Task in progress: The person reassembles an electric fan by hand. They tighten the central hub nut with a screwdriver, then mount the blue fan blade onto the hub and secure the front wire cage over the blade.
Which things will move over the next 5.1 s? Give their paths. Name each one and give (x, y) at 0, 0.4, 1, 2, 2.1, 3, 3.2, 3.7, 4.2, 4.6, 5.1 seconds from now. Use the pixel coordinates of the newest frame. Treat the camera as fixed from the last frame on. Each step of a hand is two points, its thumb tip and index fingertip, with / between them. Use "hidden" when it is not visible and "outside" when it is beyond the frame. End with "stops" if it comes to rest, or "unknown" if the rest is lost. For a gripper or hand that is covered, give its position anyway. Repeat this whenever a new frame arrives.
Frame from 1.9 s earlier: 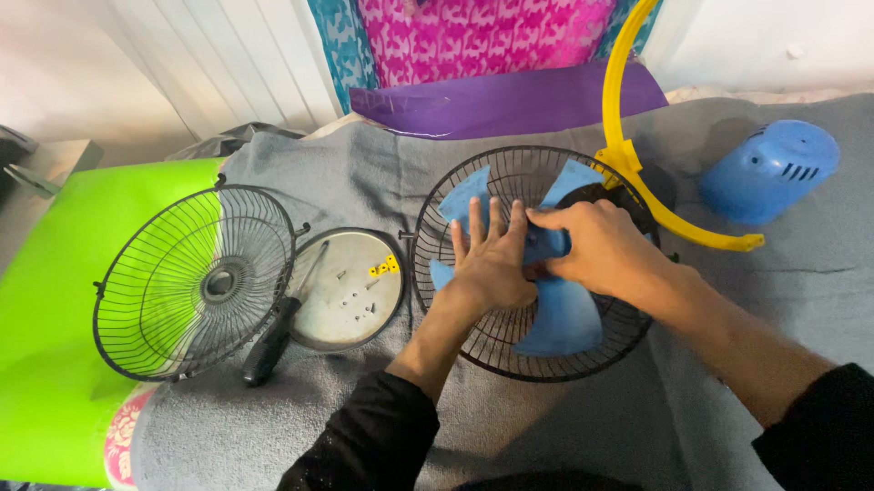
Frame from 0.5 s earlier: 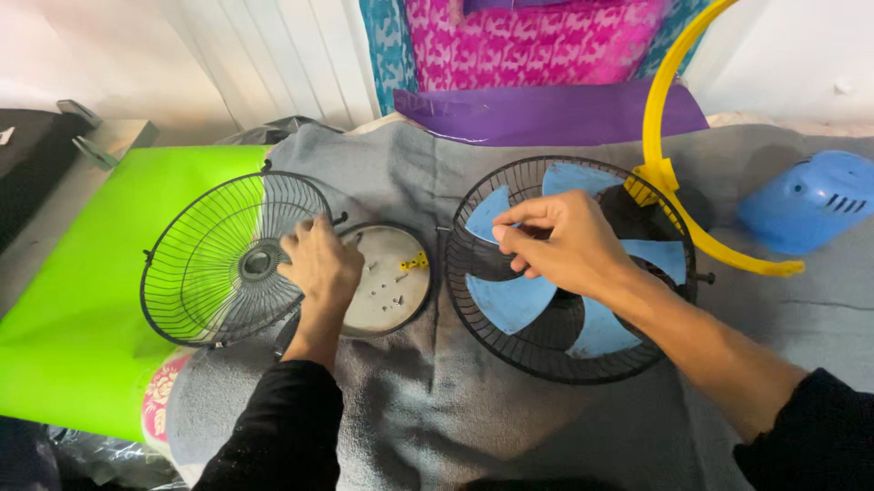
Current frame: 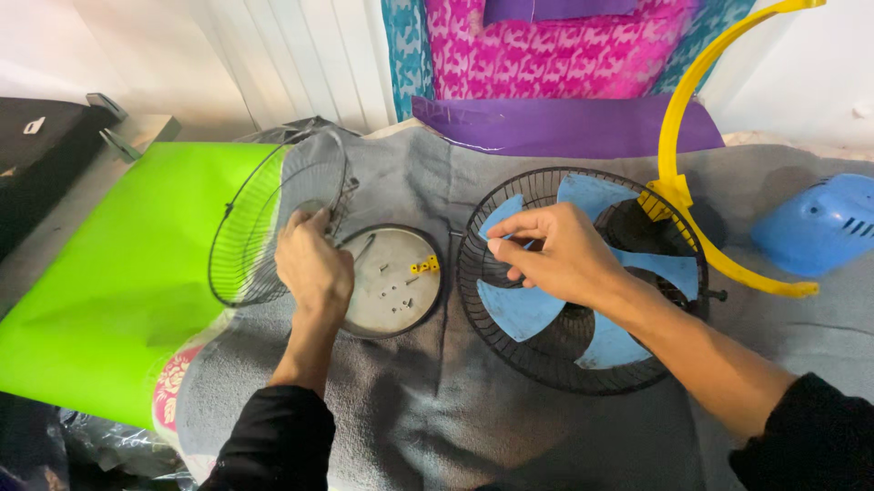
black wire front grille with logo: (281, 218) (380, 96) (447, 101) (616, 251) (617, 253) (607, 269) (605, 269) stops
left hand: (325, 249)/(324, 209) (402, 170)/(391, 131) (378, 127)/(364, 104) (496, 236)/(497, 254) (501, 230)/(494, 256) (516, 192)/(502, 206) (525, 186)/(506, 203) (572, 214)/(504, 185) (508, 243)/(449, 246) (534, 252)/(483, 243) (515, 239)/(501, 236)
right hand: (495, 249)/(488, 236) (525, 210)/(519, 202) (580, 173)/(574, 157) (724, 213)/(719, 220) (723, 224)/(732, 233) (711, 278)/(740, 336) (710, 283)/(742, 338) (677, 219)/(682, 208) (665, 244)/(672, 225) (660, 250)/(676, 216) (664, 255)/(681, 214)

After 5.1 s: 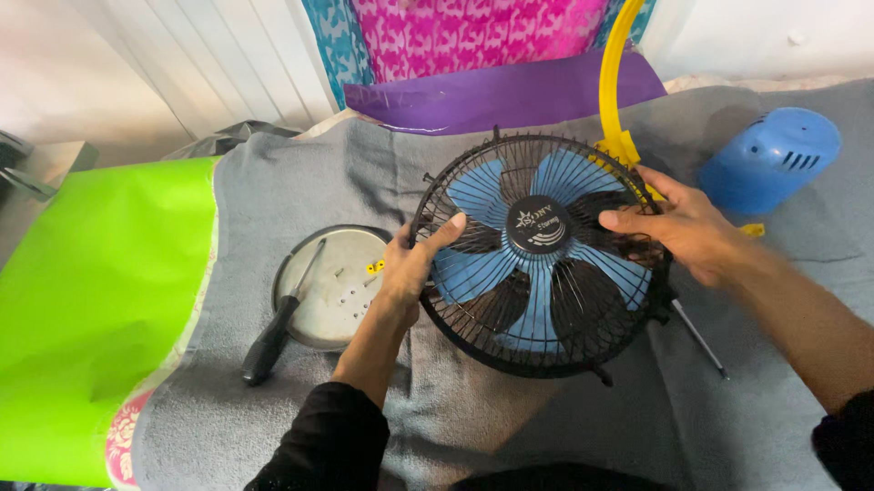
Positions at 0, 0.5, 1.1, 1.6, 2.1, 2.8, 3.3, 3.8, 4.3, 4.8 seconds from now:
left hand: (457, 223)/(448, 221) (457, 218)/(442, 220) (444, 202)/(427, 206) (447, 202)/(406, 236) (451, 199)/(413, 220) (478, 201)/(426, 211) (475, 196)/(439, 204) (469, 175)/(416, 214) (474, 176)/(423, 198) (448, 209)/(478, 178)
right hand: (609, 219)/(625, 174) (616, 219)/(615, 188) (634, 161)/(603, 190) (666, 194)/(608, 216) (664, 206)/(609, 213) (669, 253)/(627, 252) (662, 132)/(604, 170) (647, 154)/(604, 177) (645, 156)/(618, 183) (639, 167)/(606, 191)

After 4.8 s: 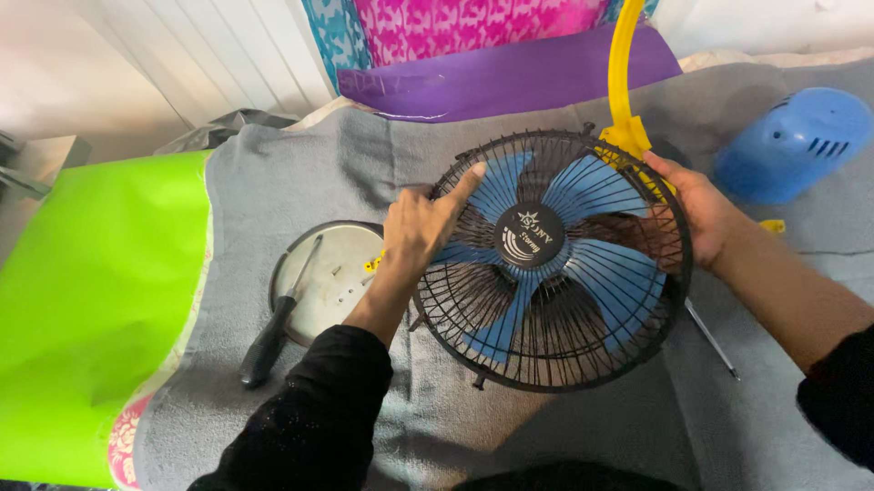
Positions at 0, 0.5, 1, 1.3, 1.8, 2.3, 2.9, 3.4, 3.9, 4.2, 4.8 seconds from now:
black rear fan cage with motor: (549, 265) (552, 266) (548, 265) (549, 266) (550, 264) (557, 269) (552, 268) (535, 269) stops
blue fan blade: (533, 251) (540, 250) (539, 248) (541, 247) (545, 240) (550, 252) (549, 251) (529, 248) (526, 255) (530, 254) (537, 252)
left hand: (446, 205)/(478, 173) (494, 168)/(442, 195) (479, 134)/(457, 158) (452, 122)/(443, 134) (461, 225)/(401, 244) (469, 223)/(421, 231) (479, 206)/(428, 204) (461, 191)/(439, 212) (469, 187)/(424, 204) (476, 189)/(443, 210) (493, 183)/(454, 181)
right hand: (651, 159)/(615, 184) (657, 169)/(621, 188) (638, 134)/(656, 104) (592, 147)/(591, 158) (639, 162)/(634, 185) (677, 187)/(669, 202) (642, 161)/(636, 171) (668, 175)/(640, 182) (659, 190)/(618, 198) (661, 194)/(614, 210) (619, 160)/(607, 176)

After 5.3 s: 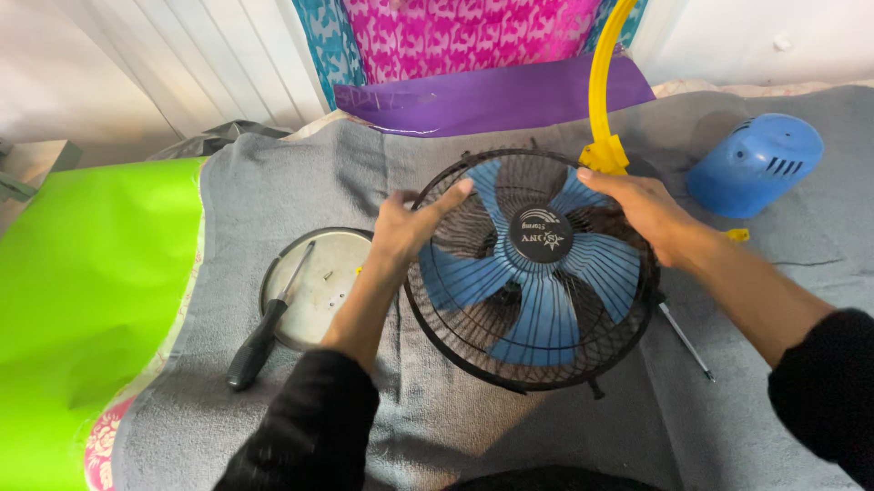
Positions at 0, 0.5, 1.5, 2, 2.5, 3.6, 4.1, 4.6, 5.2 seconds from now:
black wire front grille with logo: (537, 251) (523, 259) (523, 264) (517, 265) (519, 262) (516, 266) (515, 270) (511, 288) (513, 301)
blue fan blade: (534, 252) (521, 258) (520, 262) (515, 263) (516, 261) (514, 264) (513, 268) (506, 281) (508, 291)
left hand: (464, 189)/(411, 198) (443, 222)/(416, 250) (450, 205)/(430, 220) (453, 196)/(436, 213) (450, 186)/(441, 212) (410, 185)/(435, 209) (443, 203)/(419, 218) (582, 158)/(582, 142) (577, 169)/(560, 156)
right hand: (585, 175)/(581, 185) (598, 200)/(605, 226) (609, 160)/(573, 193) (594, 177)/(567, 206) (604, 172)/(571, 198) (617, 184)/(591, 192) (606, 184)/(577, 203) stops

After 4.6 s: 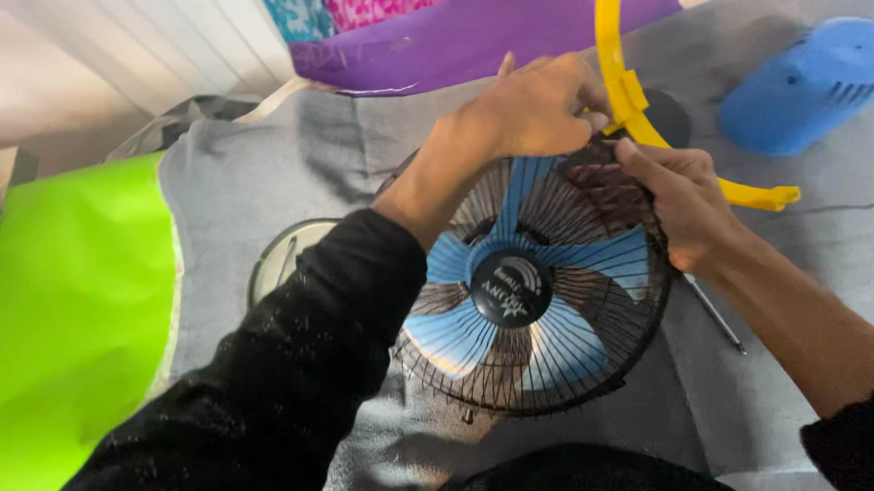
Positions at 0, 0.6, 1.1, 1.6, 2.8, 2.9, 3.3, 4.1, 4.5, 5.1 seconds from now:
black wire front grille with logo: (516, 282) (519, 296) (528, 314) (522, 314) (489, 248) (487, 247) (488, 246) (493, 255) (499, 269) (496, 259)
black rear fan cage with motor: (523, 270) (531, 271) (531, 278) (528, 277) (500, 264) (497, 263) (504, 263) (509, 267) (514, 281) (504, 274)
blue fan blade: (511, 274) (513, 286) (519, 300) (511, 301) (486, 247) (484, 245) (486, 243) (489, 250) (495, 263) (493, 256)
left hand: (603, 124)/(603, 101) (595, 137)/(575, 119) (597, 158)/(582, 146) (587, 158)/(571, 153) (396, 144)/(395, 152) (397, 125)/(390, 122) (601, 139)/(584, 128) (606, 151)/(587, 141) (597, 149)/(586, 145) (466, 82)/(467, 62)
right hand: (624, 144)/(593, 163) (626, 148)/(593, 171) (629, 161)/(589, 187) (615, 165)/(584, 198) (657, 189)/(591, 205) (652, 181)/(589, 203) (647, 172)/(602, 188) (631, 161)/(592, 185) (625, 160)/(594, 183) (639, 154)/(582, 196)

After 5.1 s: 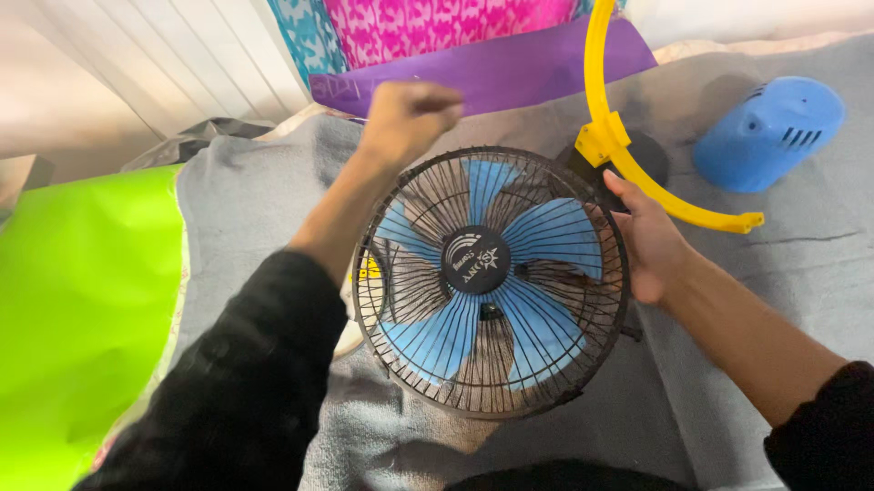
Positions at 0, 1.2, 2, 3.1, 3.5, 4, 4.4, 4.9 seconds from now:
black wire front grille with logo: (483, 271) (493, 275) (500, 274) (506, 252) (509, 229) (466, 153) (448, 161) (445, 156)
black rear fan cage with motor: (492, 285) (499, 288) (501, 288) (501, 282) (505, 261) (480, 198) (463, 206) (477, 192)
blue fan blade: (481, 269) (489, 274) (499, 271) (503, 252) (505, 230) (461, 159) (446, 168) (441, 165)
yellow curved fan stand with black base: (602, 139) (602, 139) (602, 139) (602, 139) (602, 139) (605, 133) (567, 131) (499, 140)
left hand: (457, 112)/(458, 95) (403, 220)/(401, 239) (419, 212)/(408, 231) (407, 268)/(437, 269) (399, 245)/(441, 254) (335, 200)/(383, 187) (318, 215)/(368, 195) (304, 236)/(345, 214)
right hand: (610, 176)/(562, 214) (614, 198)/(592, 207) (608, 182)/(564, 222) (616, 229)/(570, 248) (623, 201)/(564, 226) (688, 216)/(698, 211) (624, 209)/(612, 221) (611, 213)/(592, 215)

